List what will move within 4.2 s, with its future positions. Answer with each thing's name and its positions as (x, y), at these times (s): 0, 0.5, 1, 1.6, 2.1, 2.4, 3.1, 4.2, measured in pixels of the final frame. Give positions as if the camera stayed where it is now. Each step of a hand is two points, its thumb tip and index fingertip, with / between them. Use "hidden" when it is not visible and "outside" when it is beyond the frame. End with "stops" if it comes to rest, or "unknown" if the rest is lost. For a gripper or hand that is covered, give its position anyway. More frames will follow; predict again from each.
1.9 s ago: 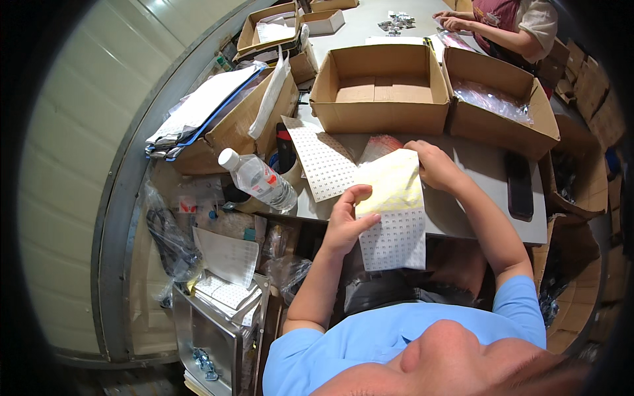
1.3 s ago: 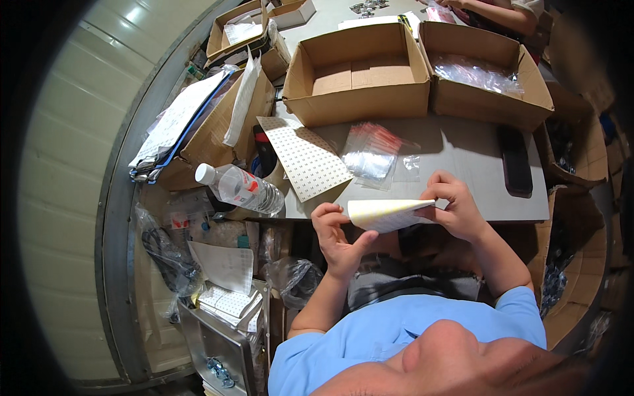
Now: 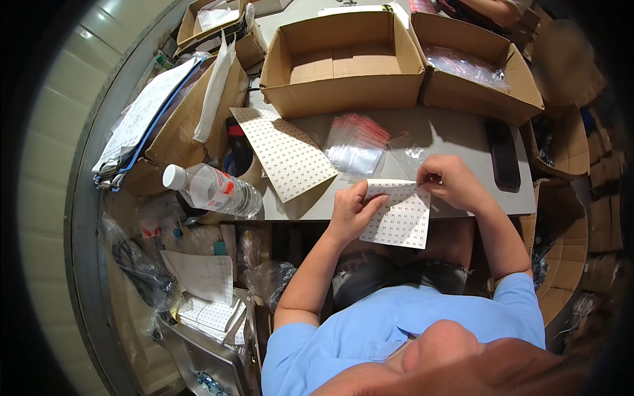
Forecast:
folded sticker sheet with yellow backing: (398, 212) (401, 208) (405, 212) (413, 216) (416, 217) (415, 218) (413, 215) (407, 210)
small clear zip bag: (409, 154) (409, 154) (395, 164) (388, 166) (389, 168) (389, 164) (455, 55) hidden
left hand: (385, 198)/(381, 190) (389, 196)/(385, 188) (395, 198)/(386, 197) (401, 202)/(388, 201) (404, 204)/(389, 203) (401, 206)/(392, 200) (397, 207)/(392, 201) (397, 196)/(383, 196)
right hand: (425, 189)/(422, 180) (427, 149)/(426, 143) (413, 156)/(413, 130) (409, 158)/(407, 132) (397, 150)/(407, 138) (408, 173)/(406, 142) (466, 48)/(473, 47) (418, 184)/(417, 178)

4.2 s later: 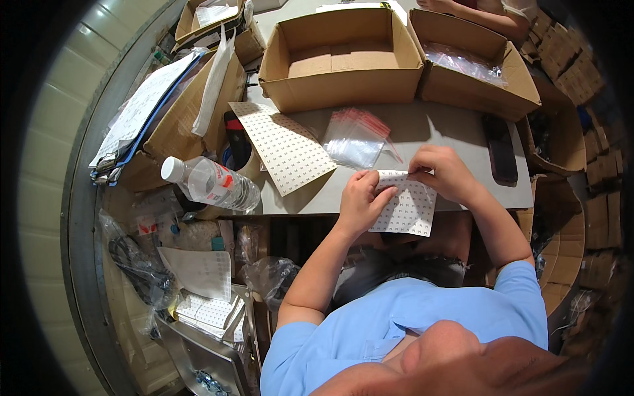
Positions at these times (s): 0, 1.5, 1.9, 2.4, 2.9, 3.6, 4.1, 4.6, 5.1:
folded sticker sheet with yellow backing: (405, 203) (407, 220) (412, 223) (412, 224) (412, 220) (417, 222) (415, 223) (411, 204) (409, 200)
stack of clear red-striped zip bags: (356, 138) (363, 138) (369, 138) stops
small clear zip bag: hidden (394, 160) (391, 164) (400, 162) (397, 155) (403, 160) (395, 163) (458, 55) hidden
left hand: (395, 190)/(381, 189) (395, 216)/(390, 208) (401, 216)/(395, 209) (402, 216)/(395, 206) (403, 208)/(400, 197) (403, 209)/(404, 194) (404, 211)/(398, 203) (396, 198)/(395, 185) (394, 190)/(387, 179)
right hand: (416, 178)/(415, 171) (404, 146)/(413, 121) (410, 162)/(409, 141) (408, 138)/(414, 123) (415, 133)/(413, 119) (423, 143)/(420, 127) (406, 168)/(400, 146) (472, 53)/(473, 43) (402, 174)/(397, 164)

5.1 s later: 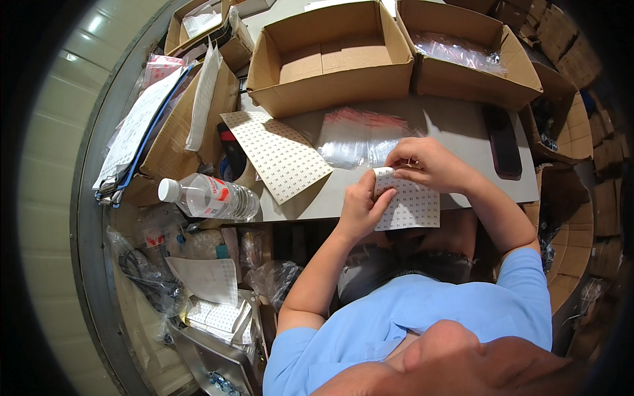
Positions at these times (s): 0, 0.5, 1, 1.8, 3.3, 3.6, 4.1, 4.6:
small clear zip bag: hidden (435, 138) (458, 134) (440, 127) (455, 90) (449, 49) hidden hidden
right hand: (398, 176)/(392, 165) (401, 175)/(400, 170) (466, 127)/(460, 115) (433, 125)/(437, 118) (468, 95)/(466, 85) (467, 62)/(460, 44) (397, 181)/(401, 173) (402, 137)/(403, 121)

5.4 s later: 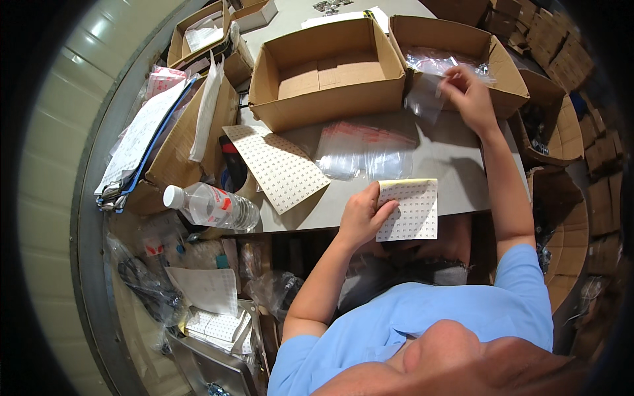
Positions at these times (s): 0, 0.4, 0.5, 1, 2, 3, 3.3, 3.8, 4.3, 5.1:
folded sticker sheet with yellow backing: (408, 209) (402, 202) (402, 204) (393, 201) (396, 208) (426, 216) stops
small clear zip bag: hidden hidden hidden hidden hidden (409, 162) (390, 160) (391, 160) (413, 164) (440, 90)
left hand: (397, 203)/(385, 198) (386, 195)/(379, 191) (384, 195)/(378, 190) (381, 193)/(377, 185) (380, 200)/(380, 189) (413, 201)/(414, 182) (414, 202)/(414, 187) (414, 206)/(410, 196) (413, 204)/(407, 197) (411, 202)/(408, 192)
right hand: (444, 88)/(446, 79) (426, 141)/(423, 123) (415, 178)/(411, 159) (411, 181)/(408, 171) (422, 186)/(421, 178) (426, 157)/(425, 136) (407, 156)/(404, 141) (400, 150)/(406, 139) (420, 148)/(416, 133) (450, 81)/(452, 73)

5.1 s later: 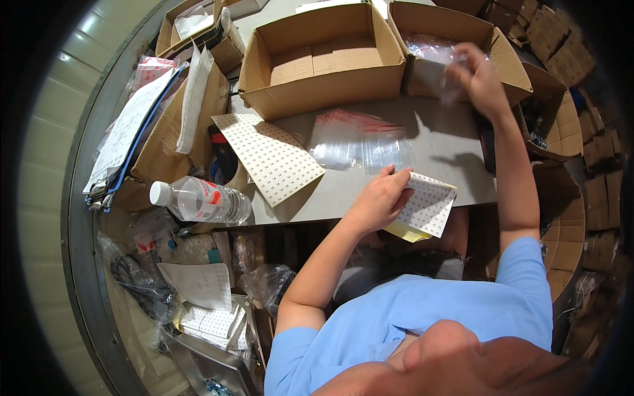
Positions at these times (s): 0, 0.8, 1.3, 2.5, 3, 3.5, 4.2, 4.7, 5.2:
small clear zip bag: hidden hidden hidden (391, 150) (390, 150) (415, 152) hidden hidden hidden
right hand: (455, 69)/(457, 60) (430, 177)/(431, 171) (431, 156)/(432, 150) (414, 153)/(414, 138) (408, 147)/(413, 131) (418, 145)/(422, 139) (416, 174)/(413, 164) (417, 178)/(422, 169) (403, 148)/(395, 135)

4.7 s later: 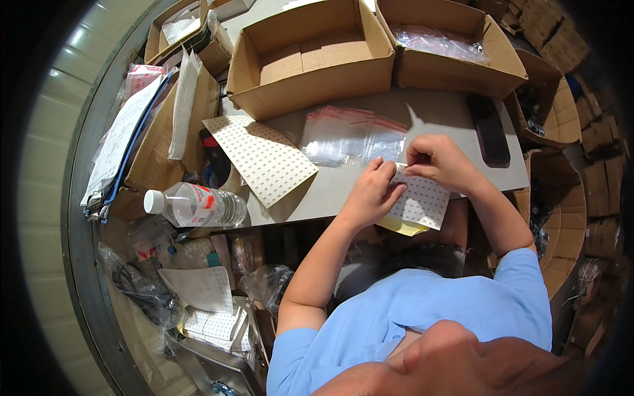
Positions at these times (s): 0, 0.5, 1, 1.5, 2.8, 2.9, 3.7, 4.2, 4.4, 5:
folded sticker sheet with yellow backing: (418, 199) (420, 202) (427, 204) (438, 194) stops
small clear zip bag: hidden (384, 148) (395, 148) (397, 145) (394, 148) (393, 148) (394, 148) (423, 153) (424, 154) (427, 136)
left hand: (404, 188)/(391, 179) (405, 191)/(394, 184) (409, 192)/(406, 181) (419, 184)/(416, 178) (420, 187)/(417, 175) (421, 186)/(418, 174) (420, 185)/(419, 168) (421, 187)/(420, 172) stops
right hand: (410, 172)/(415, 162) (395, 142)/(385, 130) (415, 159)/(412, 129) (404, 136)/(392, 107) (413, 151)/(410, 126) (414, 150)/(409, 125) (411, 142)/(415, 136) (430, 163)/(437, 151) (432, 156)/(439, 148) (436, 140)/(435, 116)

